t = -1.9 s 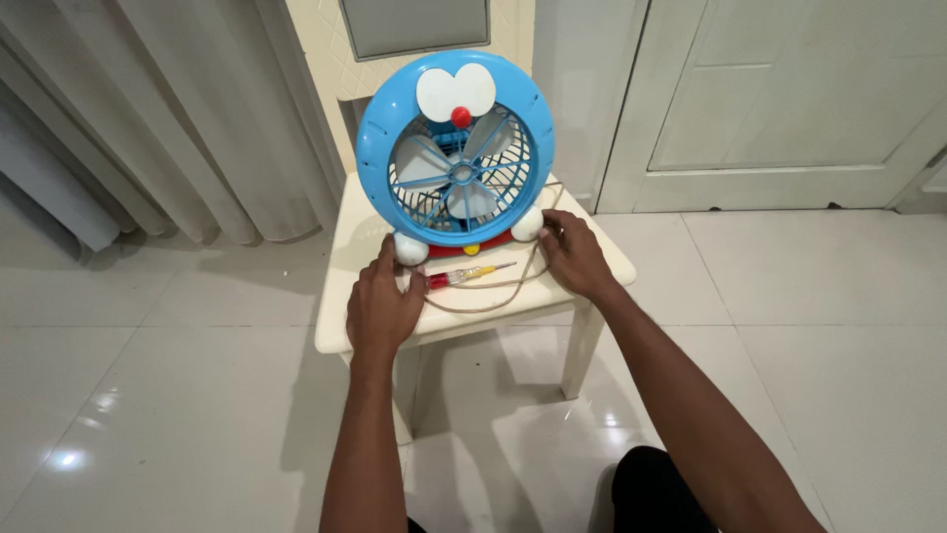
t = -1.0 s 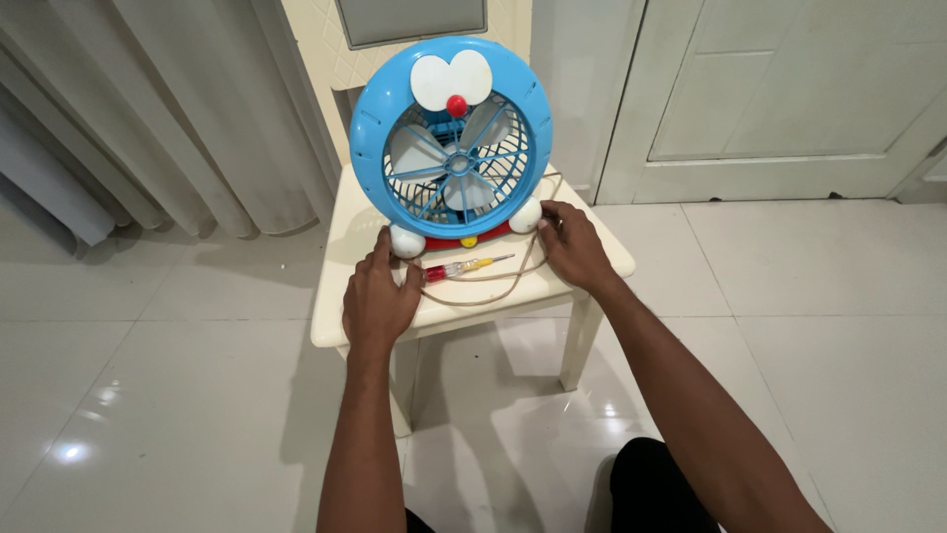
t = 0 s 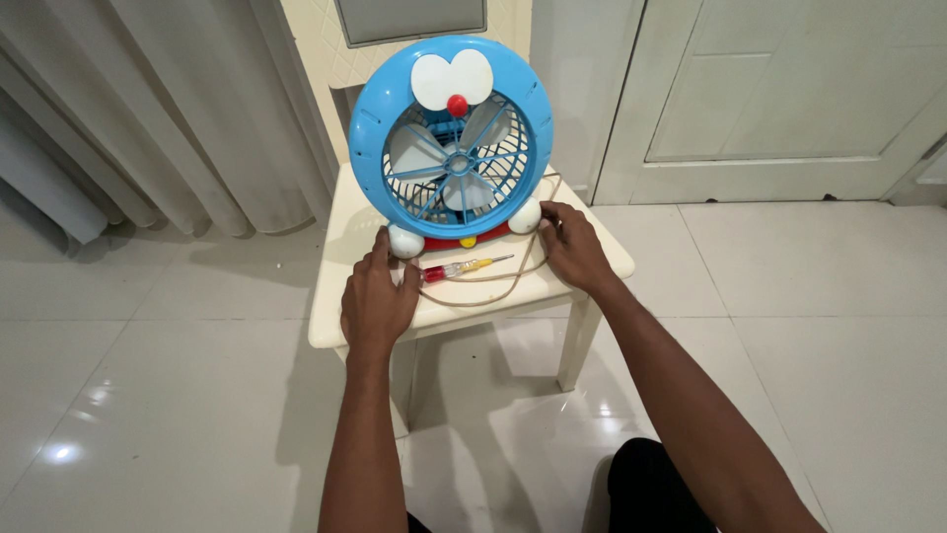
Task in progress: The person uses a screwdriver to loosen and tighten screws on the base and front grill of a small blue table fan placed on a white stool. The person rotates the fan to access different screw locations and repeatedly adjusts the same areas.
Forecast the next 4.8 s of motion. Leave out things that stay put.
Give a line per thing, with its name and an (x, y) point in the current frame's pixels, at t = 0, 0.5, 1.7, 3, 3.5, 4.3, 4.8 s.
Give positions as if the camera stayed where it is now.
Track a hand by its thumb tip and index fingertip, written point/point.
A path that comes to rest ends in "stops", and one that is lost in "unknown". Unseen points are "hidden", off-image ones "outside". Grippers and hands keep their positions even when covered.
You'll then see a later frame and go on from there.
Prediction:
red and yellow screwdriver: (460, 268) (460, 268) (470, 264) (378, 231) (372, 242) (377, 252) (371, 252)
left hand: (413, 266)/(383, 229) (412, 262)/(371, 228) (467, 272)/(469, 251) (420, 226)/(394, 202) (410, 222)/(389, 199) (403, 225)/(390, 200) (412, 227)/(381, 196)
right hand: (543, 222)/(542, 205) (542, 223)/(542, 203) (541, 234)/(546, 204) (517, 215)/(542, 168) (514, 239)/(520, 184) (518, 241)/(527, 191) (520, 242)/(526, 188)

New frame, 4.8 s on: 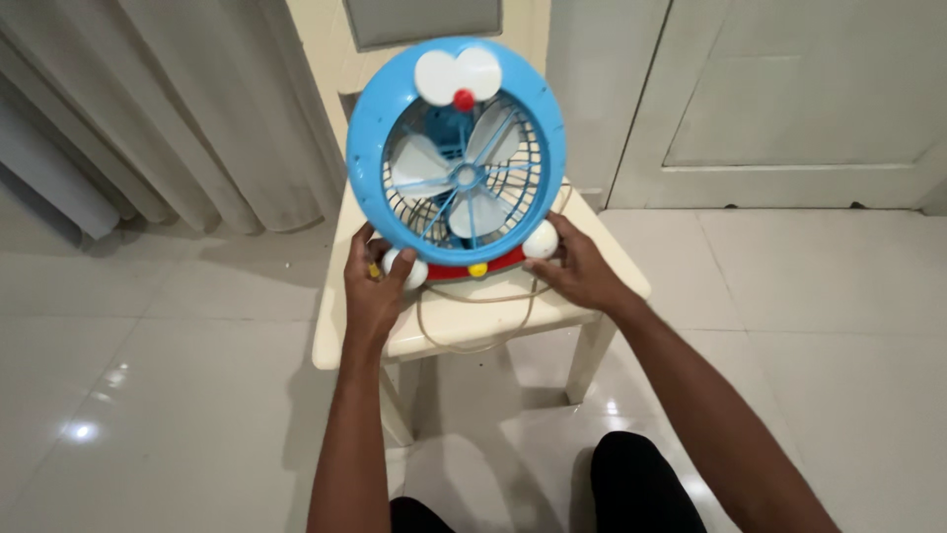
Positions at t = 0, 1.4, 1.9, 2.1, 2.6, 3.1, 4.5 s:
blue cartoon table fan: (460, 163) (496, 199) (468, 176) (462, 175) (487, 167) stops
red and yellow screwdriver: (374, 272) (453, 331) (435, 307) (433, 301) (484, 285) (544, 287) (385, 273)
beige power cord with plug: (519, 326) (519, 326) (519, 326) (519, 326) (519, 326) (519, 326) (460, 310)
left hand: (416, 249)/(385, 215) (491, 302)/(441, 277) (476, 278)/(410, 249) (472, 275)/(410, 249) (515, 255)/(461, 232) (552, 271)/(518, 234) (399, 255)/(402, 246)
right hand: (527, 264)/(535, 208) (542, 216)/(528, 204) (531, 219)/(536, 193) (527, 226)/(530, 196) (502, 330)/(526, 248) (532, 261)/(550, 220) (540, 218)/(556, 202)

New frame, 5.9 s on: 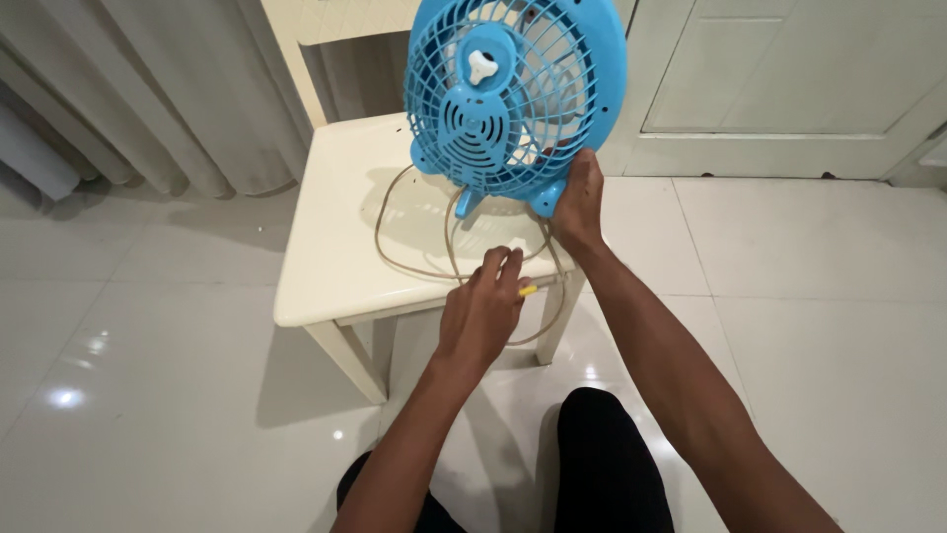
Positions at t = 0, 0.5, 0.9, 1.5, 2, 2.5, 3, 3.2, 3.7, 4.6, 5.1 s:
blue cartoon table fan: (512, 92) (509, 95) (514, 96) (501, 98) (481, 106) (479, 110) (472, 111) (470, 110) (456, 116) stops
red and yellow screwdriver: (525, 292) (418, 313) (271, 282) (172, 146) (219, 15) outside (440, 7) (438, 18) (472, 38) (218, 255) (422, 206)
beige power cord with plug: (414, 271) (354, 241) (330, 208) (321, 121) outside (482, 305) outside outside (538, 1) (606, 85) (365, 169)
left hand: (526, 285)/(517, 258) (418, 300)/(418, 281) (296, 259)/(299, 253) (223, 140)/(209, 111) (254, 25)/outside outside (432, 29)/outside (430, 43)/outside (478, 42)/outside (271, 200)/(277, 180) (463, 195)/(447, 185)
right hand: (587, 152)/(554, 151) (583, 151)/(550, 149) (587, 153)/(549, 152) (568, 152)/(537, 156) (546, 154)/(520, 141) (535, 167)/(523, 151) (524, 206)/(517, 154) (530, 201)/(530, 143) (587, 206)/(589, 179) (591, 177)/(612, 135) (500, 228)/(503, 188)

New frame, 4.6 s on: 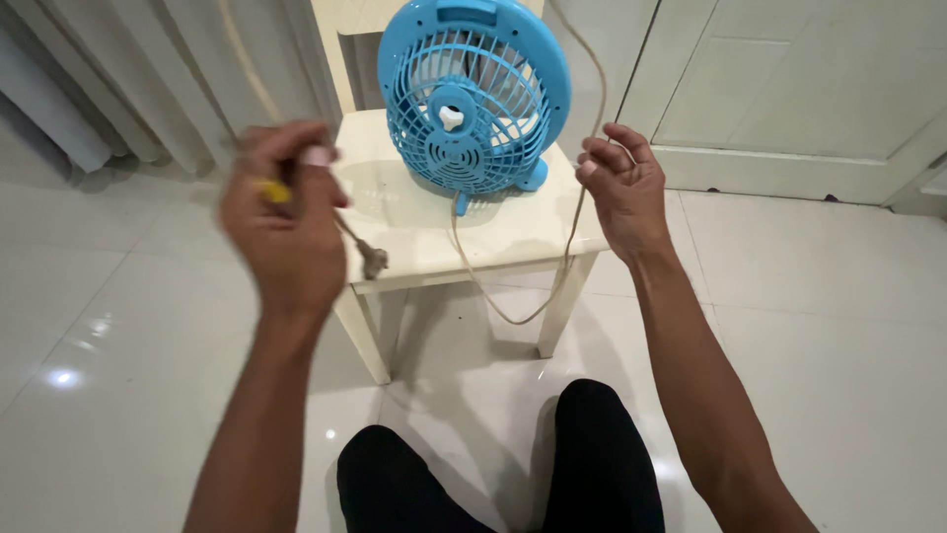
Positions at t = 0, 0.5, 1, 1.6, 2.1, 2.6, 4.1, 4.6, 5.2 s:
blue cartoon table fan: (473, 98) (473, 98) (473, 98) (482, 94) (489, 77) (490, 86) (458, 112) (485, 105) (500, 94)
red and yellow screwdriver: (275, 191) (439, 174) (326, 242) (279, 361) (357, 361) (284, 380) (377, 176) stops
beige power cord with plug: (599, 78) (392, 144) (406, 217) (346, 221) (328, 321) (329, 330) (420, 336) stops
left hand: (320, 151)/(326, 134) (474, 165)/(460, 159) (349, 223)/(335, 195) (284, 362)/(282, 345) (358, 366)/(361, 359) (300, 388)/(304, 375) (409, 175)/(398, 151) (412, 170)/(408, 155) (408, 174)/(399, 167)
right hand: (588, 166)/(608, 130) (506, 206)/(510, 171) (563, 142)/(576, 125) (552, 133)/(533, 121) (555, 130)/(534, 113) (566, 132)/(539, 121) (572, 130)/(536, 134) (571, 132)/(531, 143) (568, 131)/(525, 147)

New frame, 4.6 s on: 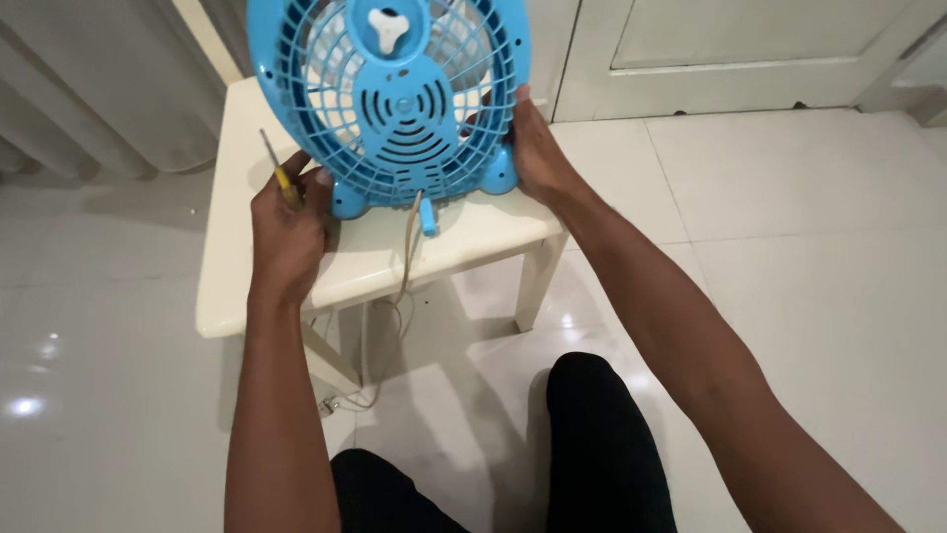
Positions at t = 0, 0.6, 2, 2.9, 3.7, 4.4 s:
blue cartoon table fan: (397, 86) (418, 63) (427, 67) (412, 79) (404, 89) (402, 86)
red and yellow screwdriver: (284, 182) (283, 185) (471, 218) (480, 211) (484, 202) (480, 198)
left hand: (326, 169)/(320, 146) (325, 173)/(313, 162) (470, 250)/(464, 227) (478, 256)/(480, 219) (489, 224)/(472, 227) (477, 244)/(484, 218)

